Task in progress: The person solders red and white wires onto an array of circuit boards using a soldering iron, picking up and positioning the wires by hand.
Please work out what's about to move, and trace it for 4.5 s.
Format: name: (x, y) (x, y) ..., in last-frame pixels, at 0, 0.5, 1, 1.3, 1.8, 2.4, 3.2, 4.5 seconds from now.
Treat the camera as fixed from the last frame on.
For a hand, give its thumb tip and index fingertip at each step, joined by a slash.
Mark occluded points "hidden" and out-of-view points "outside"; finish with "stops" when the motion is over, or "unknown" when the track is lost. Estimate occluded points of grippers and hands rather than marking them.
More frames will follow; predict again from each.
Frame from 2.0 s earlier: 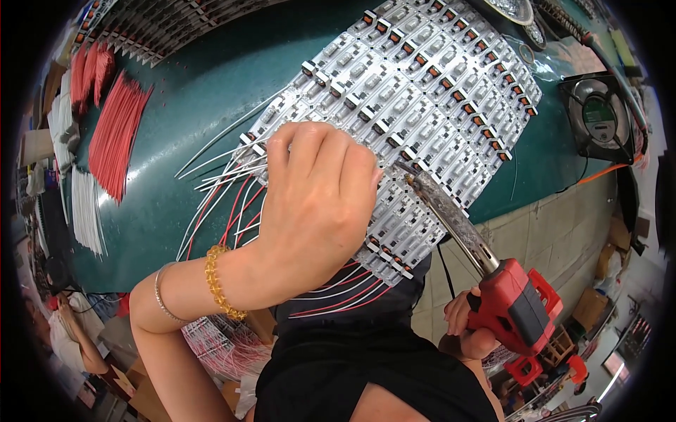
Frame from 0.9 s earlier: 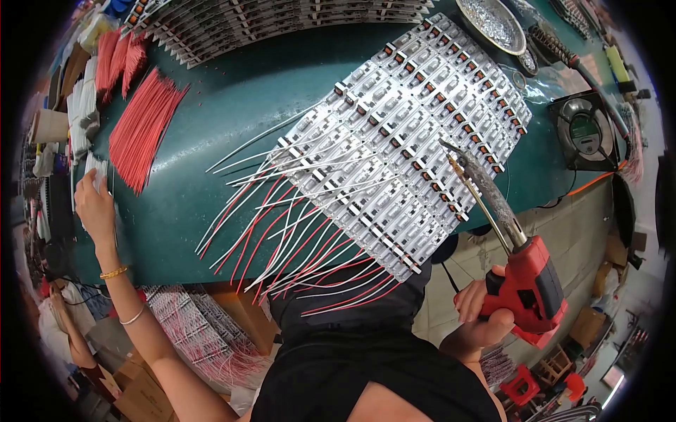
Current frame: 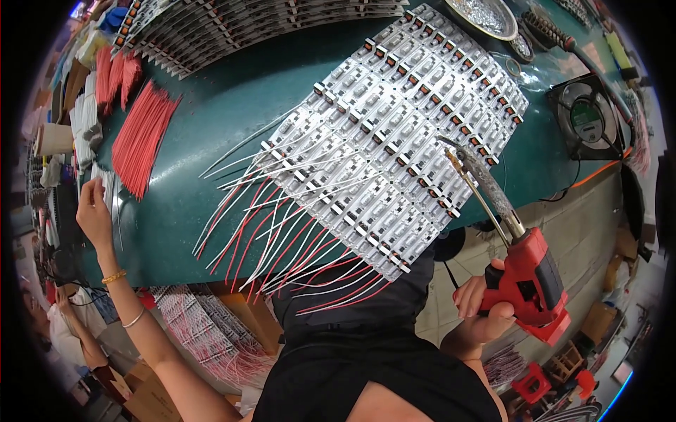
red and black soldering gun: (525, 249) (524, 249) (532, 245) (532, 244) (518, 295) (491, 283) (519, 291) (498, 293)
small bunch of white wires: (103, 195) (109, 197) (115, 165) (164, 173) (328, 220) (333, 224) (334, 231) (341, 230)
left hand: (95, 183)/(96, 180) (102, 176)/(102, 170) (158, 174)/(158, 171) (194, 173)/(188, 170) (370, 200)/(364, 203) (371, 197)/(368, 200) (385, 209)/(380, 213) (384, 210)/(382, 214)
right hand: (510, 315)/(491, 252) (513, 314)/(492, 248) (523, 310)/(504, 247) (523, 311)/(501, 248) (503, 368)/(484, 289) (480, 343)/(470, 315) (504, 362)/(483, 291) (488, 349)/(463, 335)

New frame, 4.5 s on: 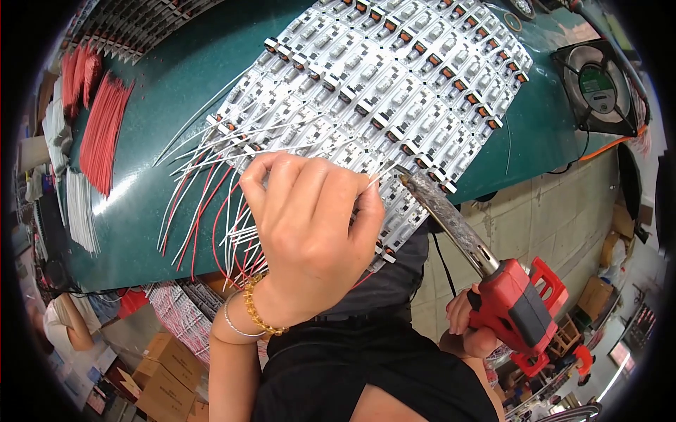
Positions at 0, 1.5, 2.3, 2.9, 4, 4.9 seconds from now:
red and black soldering gun: (500, 280) (510, 294) (505, 300) (518, 298) (510, 306) (547, 223)
small bunch of white wires: (308, 213) (318, 217) (329, 223) (326, 226) (335, 226) (78, 202)
left hand: (360, 185)/(357, 191) (375, 194)/(373, 200) (384, 203)/(386, 207) (387, 206)/(389, 203) (401, 213)/(400, 208) (86, 195)/(82, 191)
right hand: (488, 347)/(460, 325) (496, 359)/(475, 314) (496, 362)/(471, 334) (496, 365)/(486, 287) (493, 365)/(479, 305) (525, 289)/(526, 222)

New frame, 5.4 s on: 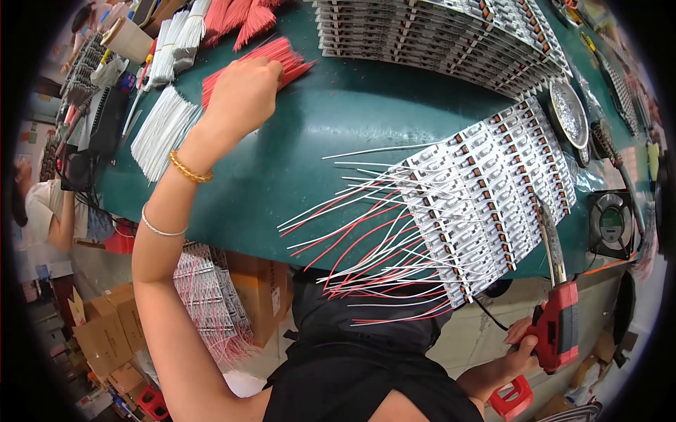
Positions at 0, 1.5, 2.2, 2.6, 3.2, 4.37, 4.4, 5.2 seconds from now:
red and black soldering gun: (559, 295) (533, 244) (528, 258) (539, 263) (520, 260) (537, 285) (535, 285) (526, 283)
small bunch of red wires: (259, 74) (390, 155) (387, 154) (396, 133) (398, 164) (404, 174) stops
left hand: (269, 85)/(270, 79) (429, 153)/(412, 148) (428, 154)/(412, 149) (429, 134)/(420, 136) (434, 166)/(424, 163) (437, 176)/(432, 169) stops
right hand: (532, 341)/(552, 300) (537, 301)/(513, 264) (521, 314)/(504, 270) (530, 320)/(513, 270) (514, 319)/(499, 280) (524, 344)/(506, 285) (522, 344)/(507, 286) (512, 340)/(501, 284)

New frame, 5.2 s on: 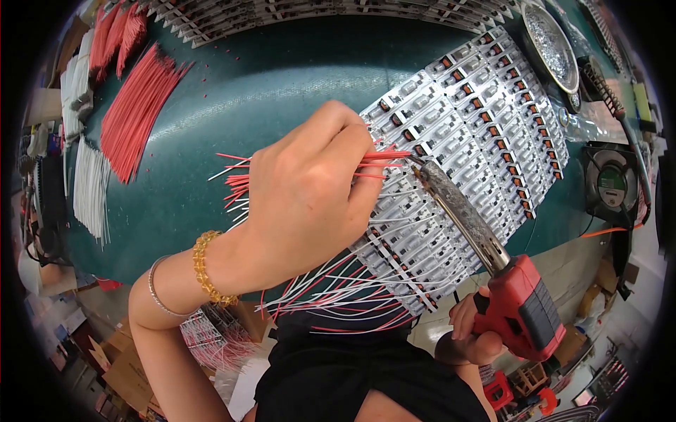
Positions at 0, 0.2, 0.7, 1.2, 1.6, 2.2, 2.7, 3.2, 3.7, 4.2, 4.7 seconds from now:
red and black soldering gun: (509, 276) (511, 276) (514, 287) (500, 282) (503, 284) (497, 279) (505, 291) (505, 294) (506, 294) (511, 296) (501, 295)
small bunch of red wires: (317, 172) (319, 172) (327, 189) (327, 187) (327, 187) (328, 187) (327, 185) (336, 197) (335, 198) (348, 210) (347, 211)
left hand: (368, 163)/(358, 155) (368, 163)/(359, 158) (378, 182)/(368, 181) (376, 182)/(368, 179) (376, 182)/(367, 179) (368, 176)/(363, 174) (369, 178)/(363, 176) (380, 192)/(377, 190) (382, 193)/(375, 188) (392, 203)/(395, 199) (392, 205)/(389, 203)
right hand: (489, 353)/(480, 273) (493, 352)/(480, 273) (494, 358)/(481, 284) (491, 350)/(468, 328) (486, 354)/(473, 298) (482, 345)/(459, 324) (475, 360)/(477, 285) (495, 358)/(475, 314) (486, 360)/(478, 289) (493, 364)/(478, 285) (492, 354)/(474, 325)

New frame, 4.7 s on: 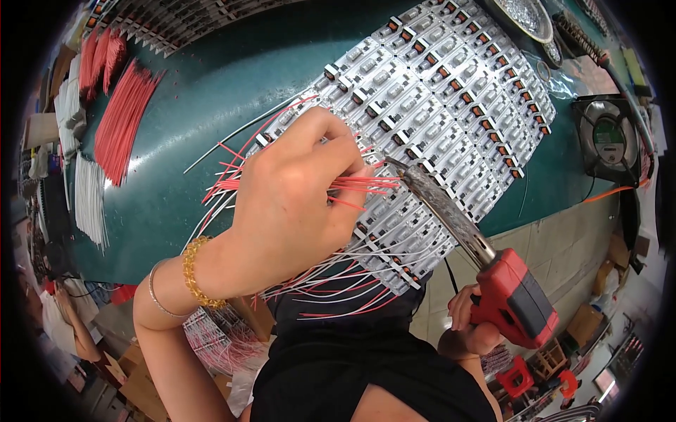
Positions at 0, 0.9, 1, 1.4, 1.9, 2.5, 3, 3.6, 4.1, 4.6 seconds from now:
red and black soldering gun: (499, 269) (510, 275) (514, 279) (502, 283) (503, 284) (504, 281) (512, 278) (525, 278) (504, 293) (512, 300)
small bunch of red wires: (308, 185) (321, 187) (326, 191) (325, 193) (329, 191) (325, 191) (324, 194) (317, 208) (338, 221) (337, 220)
left hand: (356, 175)/(350, 172) (363, 184)/(368, 173) (363, 187)/(371, 178) (372, 180)/(364, 175) (371, 179)/(363, 175) (372, 181)/(363, 176) (375, 186)/(365, 175) (341, 183)/(347, 173) (379, 203)/(377, 206) (383, 202)/(378, 206)
right hand: (492, 336)/(473, 305) (498, 349)/(476, 266) (500, 354)/(477, 270) (491, 352)/(481, 307) (491, 346)/(467, 320) (489, 351)/(476, 271) (497, 349)/(481, 269) (516, 349)/(492, 274) (501, 352)/(472, 326) (493, 360)/(480, 306)

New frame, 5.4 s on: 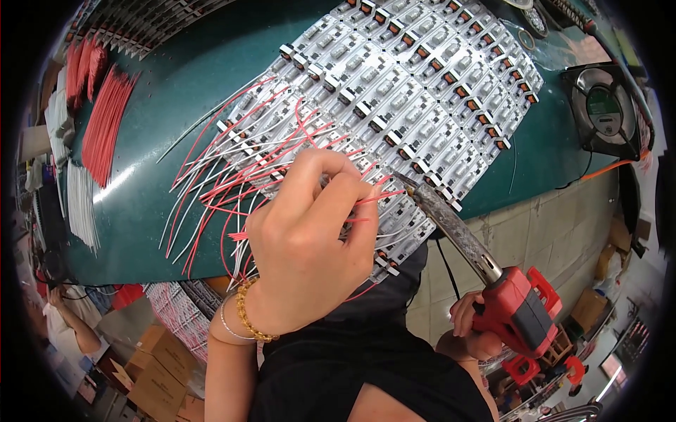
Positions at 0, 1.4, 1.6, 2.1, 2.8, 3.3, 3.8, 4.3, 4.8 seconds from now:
red and black soldering gun: (503, 287) (503, 294) (510, 299) (521, 300) (504, 303) (518, 306) (531, 307) (506, 312) (510, 312)
small bunch of red wires: (317, 211) (327, 223) (330, 221) (334, 223) (341, 231) (339, 231) (308, 272) (349, 245) (350, 243)
left hand: (365, 194)/(357, 198) (372, 205)/(373, 208) (374, 202)/(378, 201) (377, 217)/(385, 210) (393, 210)/(387, 213) (395, 212)/(386, 215) (360, 237)/(353, 231) (399, 230)/(397, 236) (395, 228)/(396, 236)
right hand: (495, 354)/(477, 323) (482, 358)/(485, 312) (492, 360)/(488, 304) (503, 368)/(494, 283) (494, 361)/(475, 324) (500, 369)/(490, 294) (511, 371)/(502, 297) (489, 369)/(483, 325) (486, 365)/(491, 319)

